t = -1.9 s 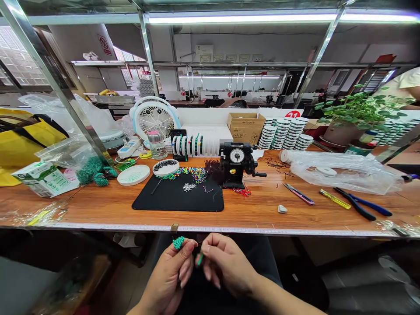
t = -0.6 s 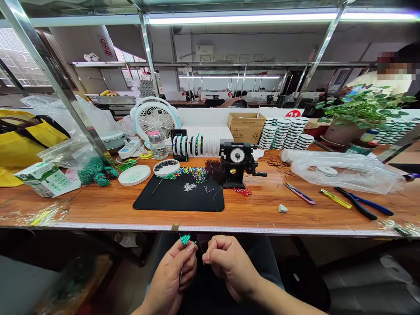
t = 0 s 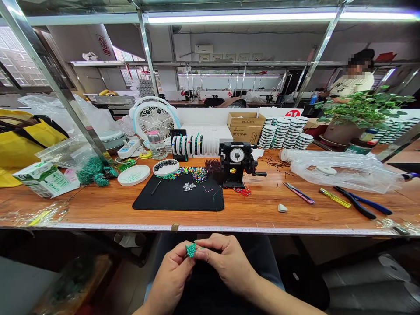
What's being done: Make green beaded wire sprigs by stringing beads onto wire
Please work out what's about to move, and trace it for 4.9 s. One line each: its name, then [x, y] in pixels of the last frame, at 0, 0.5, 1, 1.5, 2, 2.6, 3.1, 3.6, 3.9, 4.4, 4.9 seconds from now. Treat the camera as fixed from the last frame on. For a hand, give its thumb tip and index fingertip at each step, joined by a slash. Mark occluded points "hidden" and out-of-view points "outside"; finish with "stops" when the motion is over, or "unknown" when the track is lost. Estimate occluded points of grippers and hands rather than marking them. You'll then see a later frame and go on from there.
green beaded wire sprig: [191, 250] [187, 243] [186, 238] [185, 241] [184, 240] [174, 243] [193, 252] [181, 244] [180, 245] [180, 246] [183, 253]
left hand: [199, 248]/[197, 260] [196, 244]/[196, 248] [191, 244]/[192, 254] [194, 247]/[190, 259] [192, 246]/[189, 259] [182, 243]/[179, 256] [199, 253]/[196, 266] [190, 247]/[185, 262] [190, 248]/[182, 265] [190, 251]/[182, 266] [195, 249]/[191, 261]
right hand: [197, 253]/[194, 247] [201, 248]/[200, 258] [204, 250]/[207, 261] [201, 276]/[204, 283] [200, 258]/[205, 267] [197, 282]/[201, 292] [200, 247]/[200, 254] [205, 263]/[208, 270] [210, 271]/[212, 271] [209, 267]/[212, 267] [193, 263]/[189, 249]

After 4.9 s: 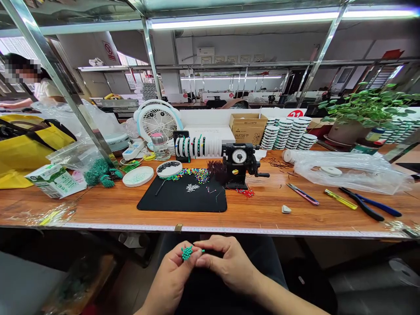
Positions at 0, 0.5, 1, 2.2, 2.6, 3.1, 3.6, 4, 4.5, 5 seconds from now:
green beaded wire sprig: [187, 253] [182, 240] [188, 241] [187, 253] [183, 251] [181, 248] [185, 254] [181, 266] [162, 229] [197, 227]
thin wire strung with green beads: hidden hidden hidden hidden hidden hidden hidden [212, 249] [233, 234] [251, 221]
left hand: [199, 250]/[195, 262] [192, 239]/[194, 241] [194, 244]/[195, 253] [194, 253]/[189, 270] [191, 254]/[187, 270] [188, 252]/[182, 270] [189, 253]/[188, 265] [192, 256]/[196, 251] [173, 224]/[173, 221] [209, 220]/[207, 215]
right hand: [197, 263]/[193, 249] [208, 253]/[208, 265] [209, 247]/[207, 248] unknown

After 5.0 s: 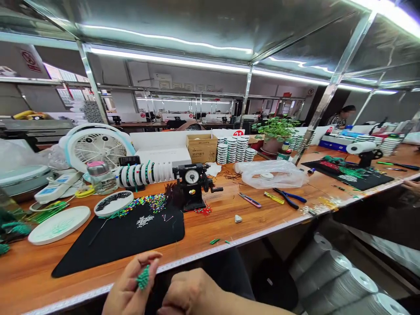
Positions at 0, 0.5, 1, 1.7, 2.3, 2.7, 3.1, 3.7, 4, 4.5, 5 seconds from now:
green beaded wire sprig: [143, 277] [137, 298] [76, 307] [135, 260] [116, 238] [105, 225] [96, 215] [125, 261] stops
left hand: [157, 263]/[158, 256] [164, 281]/[163, 301] [107, 285]/[102, 288] [153, 248]/[156, 255] [116, 204]/[112, 203] [127, 195]/[125, 193] [120, 209]/[123, 220] [145, 254]/[150, 269] [141, 253]/[150, 262] [140, 255]/[150, 263] [139, 255]/[150, 265]
right hand: [163, 314]/[167, 314] [159, 301]/outside [191, 310]/outside [161, 269]/[165, 277] [175, 246]/[178, 254] [175, 246]/[177, 255] [174, 244]/[177, 251] [149, 277]/[156, 281] [150, 284]/[157, 281] [156, 280]/[159, 278] [153, 284]/[160, 282]

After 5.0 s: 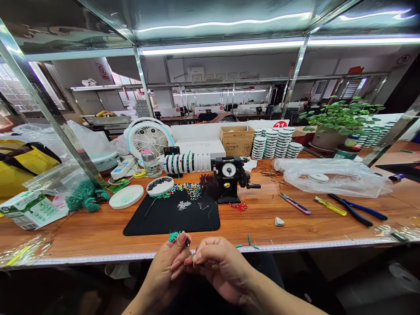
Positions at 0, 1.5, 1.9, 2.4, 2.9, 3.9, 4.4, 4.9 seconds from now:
green beaded wire sprig: [174, 236] [190, 243] [185, 234] [184, 234] [194, 246] [129, 214] stops
left hand: [183, 233]/[191, 243] [206, 250]/[202, 254] [193, 238]/[193, 247] [194, 238]/[190, 241] [197, 250]/[196, 256] [200, 240]/[203, 237] [191, 228]/[190, 226] [194, 228]/[189, 225]
right hand: [198, 262]/[204, 262] [197, 236]/[197, 244] [200, 244]/[201, 250] [198, 253]/[197, 260] [196, 245]/[196, 251] [207, 235]/[205, 243] [241, 239]/[239, 242] [261, 209]/[260, 205]

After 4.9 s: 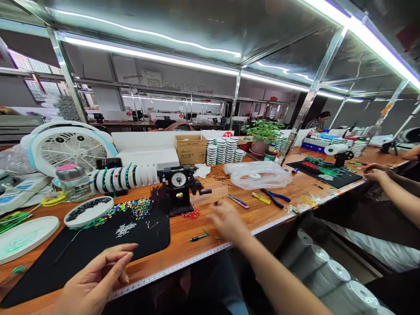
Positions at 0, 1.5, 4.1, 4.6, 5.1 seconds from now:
left hand: [131, 261]/[125, 259] [121, 277]/[117, 284] outside unknown
right hand: [210, 216]/[210, 213] [232, 198]/[238, 203] unknown

